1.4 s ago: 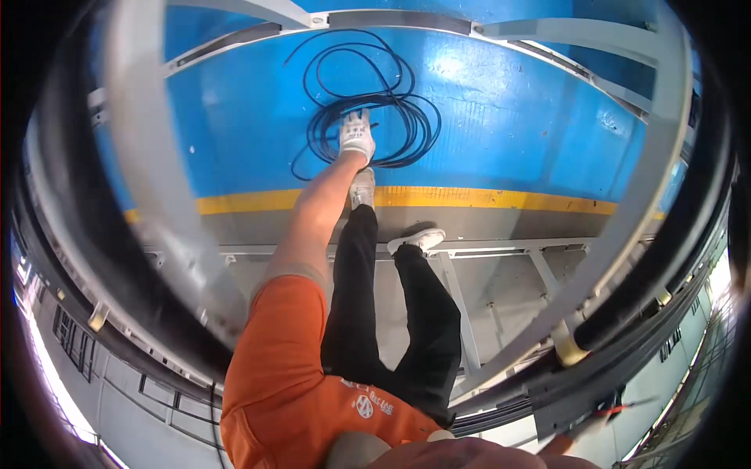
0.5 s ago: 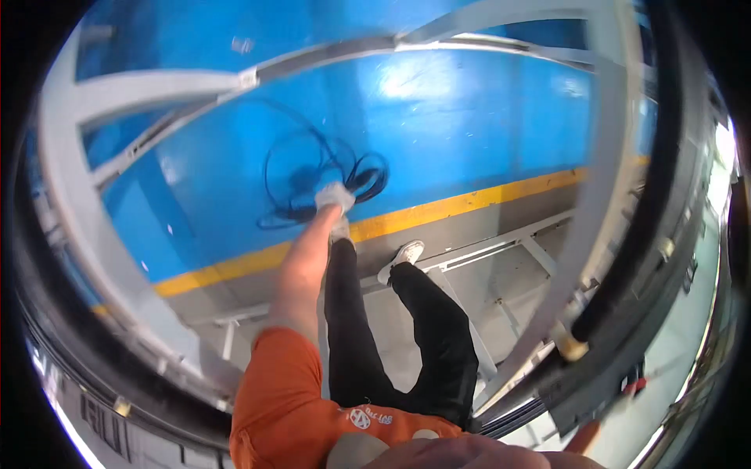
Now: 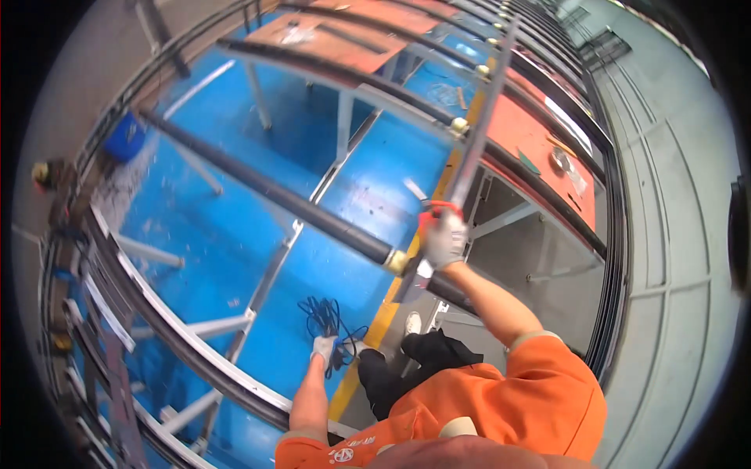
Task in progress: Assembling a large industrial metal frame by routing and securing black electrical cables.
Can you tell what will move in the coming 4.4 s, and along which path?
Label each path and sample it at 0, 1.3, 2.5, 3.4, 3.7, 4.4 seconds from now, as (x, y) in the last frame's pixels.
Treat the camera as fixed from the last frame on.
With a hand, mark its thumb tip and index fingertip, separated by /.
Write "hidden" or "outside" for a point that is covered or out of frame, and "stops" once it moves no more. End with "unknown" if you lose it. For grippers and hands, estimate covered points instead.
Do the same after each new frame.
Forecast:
coiled black rubber cable: (327, 328) hidden (516, 390) (572, 370) (597, 327) (641, 230)
red-handled scissors: (432, 209) (527, 417) (551, 443) (610, 361) (618, 356) (639, 231)
left hand: (341, 336)/(340, 343) (399, 351)/(394, 341) (512, 400)/(501, 400) (569, 377)/(566, 380) (597, 324)/(593, 326) (640, 227)/(638, 230)
right hand: (432, 223)/(435, 212) (527, 413)/(528, 412) (551, 440)/(547, 442) (609, 359)/(607, 361) (618, 353)/(616, 356) (642, 234)/(638, 232)

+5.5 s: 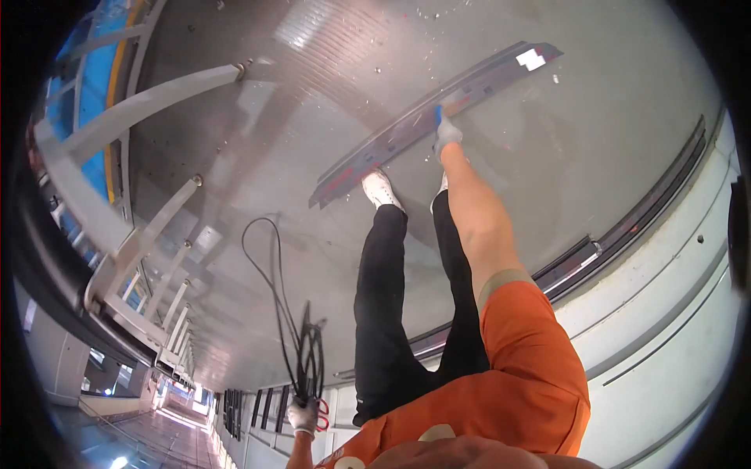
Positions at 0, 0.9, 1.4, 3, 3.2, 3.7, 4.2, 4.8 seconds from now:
coiled black rubber cable: (305, 358) (332, 354) (332, 352) (315, 249) (320, 244) (309, 229) (301, 240) (213, 257)
red-handled scissors: (320, 413) hidden hidden (413, 288) (415, 282) (389, 262) (377, 279) (281, 294)
short dark metal profile with white label: (428, 121) (448, 169) hidden hidden hidden hidden hidden hidden
short dark metal profile with white label: (422, 110) (438, 147) hidden hidden hidden hidden hidden hidden
left hand: (311, 400)/(307, 404) (340, 409)/(341, 411) (343, 387)/(332, 378) (364, 285)/(386, 278) (357, 278)/(380, 271) (341, 257)/(362, 252) (325, 271)/(347, 267) (237, 292)/(266, 283)
right hand: (436, 111)/(444, 131) (449, 165)/(464, 164) unknown

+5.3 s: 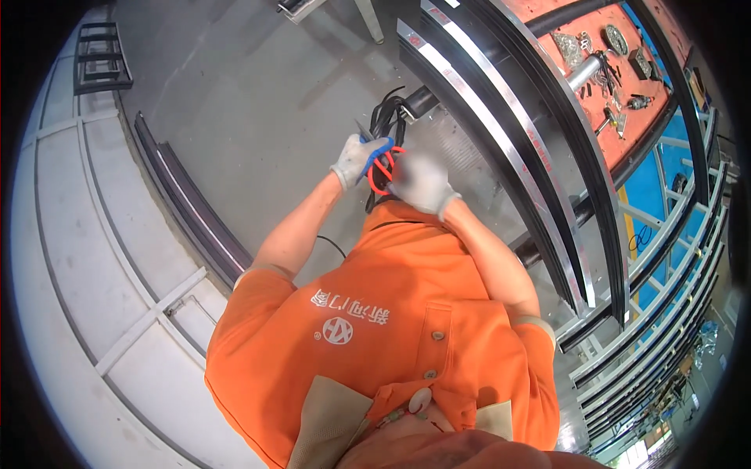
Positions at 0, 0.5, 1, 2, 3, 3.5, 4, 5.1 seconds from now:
coiled black rubber cable: (386, 127) (404, 165) (392, 181) (370, 215) (257, 65) outside outside outside
red-handled scissors: (383, 166) (436, 200) (412, 217) (415, 213) (359, 73) (362, 25) (410, 70) (350, 28)
left hand: (387, 144)/(387, 153) (422, 192)/(422, 187) (398, 207)/(399, 202) (331, 182)/(338, 178) unknown
right hand: (399, 182)/(402, 165) (416, 217)/(419, 203) (395, 233)/(398, 219) (387, 224)/(395, 208) (340, 82)/(353, 72) (348, 30)/(361, 30) (397, 67)/(411, 68) (335, 22)/(336, 29)

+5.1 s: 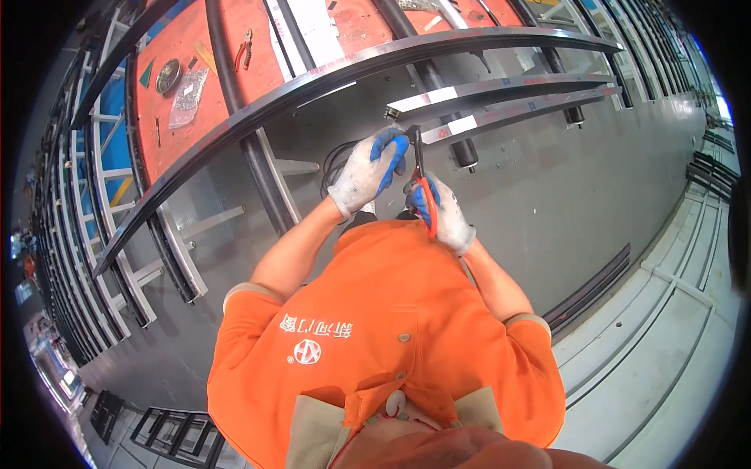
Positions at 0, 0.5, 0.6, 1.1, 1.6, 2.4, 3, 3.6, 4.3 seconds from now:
coiled black rubber cable: (340, 166) (354, 170) (355, 170) (359, 172) (386, 188) (385, 150) (369, 150) (364, 148) (349, 146)
red-handled scissors: (424, 185) (428, 187) (428, 188) (427, 188) (450, 178) (396, 195) (329, 218) (326, 212) (338, 210)
left hand: (401, 145)/(407, 152) (416, 145)/(419, 154) (418, 148)/(420, 155) (419, 146)/(421, 156) (416, 136)/(420, 146) (411, 163)/(416, 154) (361, 192)/(362, 188) (357, 189)/(360, 185) (370, 185)/(371, 190)
right hand: (412, 196)/(413, 198) (418, 192)/(418, 196) (419, 192)/(417, 196) (418, 192)/(416, 196) (435, 184)/(432, 182) (430, 170)/(428, 160) (430, 163)/(430, 165) (425, 165)/(423, 163) (435, 164)/(432, 167)

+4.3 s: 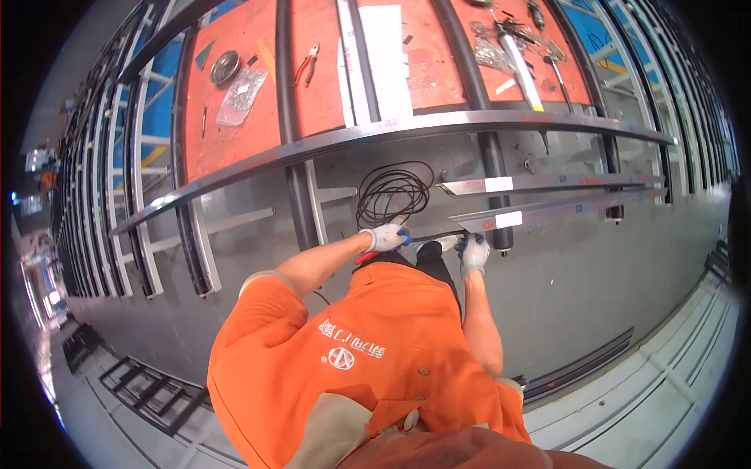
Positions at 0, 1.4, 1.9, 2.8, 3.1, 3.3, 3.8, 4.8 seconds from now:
coiled black rubber cable: (393, 195) (418, 184) (416, 184) (439, 212) (448, 220) (450, 220) (453, 224) (432, 209)
red-handled scissors: (367, 256) (360, 258) (351, 257) (337, 254) (363, 255) (376, 258) (386, 256) (443, 259)
left hand: (404, 241)/(403, 244) (404, 242)/(402, 244) (378, 258)/(375, 257) (371, 240)/(373, 242) (390, 237)/(392, 240) (400, 235)/(402, 237) (406, 234)/(405, 240) (435, 243)/(444, 240)
right hand: (471, 233)/(467, 234) (535, 232)/(532, 230) (548, 223)/(543, 223) (546, 213)/(540, 218) (573, 206)/(568, 211) (576, 205)/(570, 210) (578, 207)/(571, 212) (448, 270)/(452, 259)

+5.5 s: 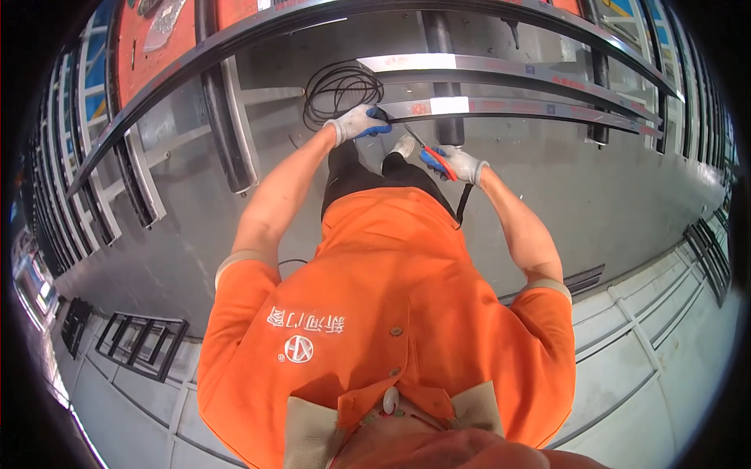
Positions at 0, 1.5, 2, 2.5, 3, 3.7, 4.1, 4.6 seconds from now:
coiled black rubber cable: (343, 94) (392, 92) (396, 95) (401, 124) (378, 96) (328, 87) (288, 101) (286, 113)
red-handled scissors: (432, 155) (528, 148) (600, 120) (653, 130) (593, 49) (422, 92) (358, 106) (363, 108)
short dark metal profile with white label: (528, 109) (528, 109) (538, 115) (584, 99) (543, 45) (532, 39) stops
left hand: (387, 127)/(384, 130) (388, 103)/(381, 78) (394, 126)/(391, 109) (382, 101)/(388, 71) (361, 48)/(365, 24) (354, 18)/(368, 18) (324, 50)/(340, 49) (328, 56)/(341, 63)
right hand: (427, 160)/(429, 166) (521, 142)/(521, 150) (589, 108)/(588, 122) (647, 113)/(640, 119) (591, 48)/(590, 67) (406, 97)/(416, 98) (343, 111)/(352, 120) (345, 118)/(357, 125)

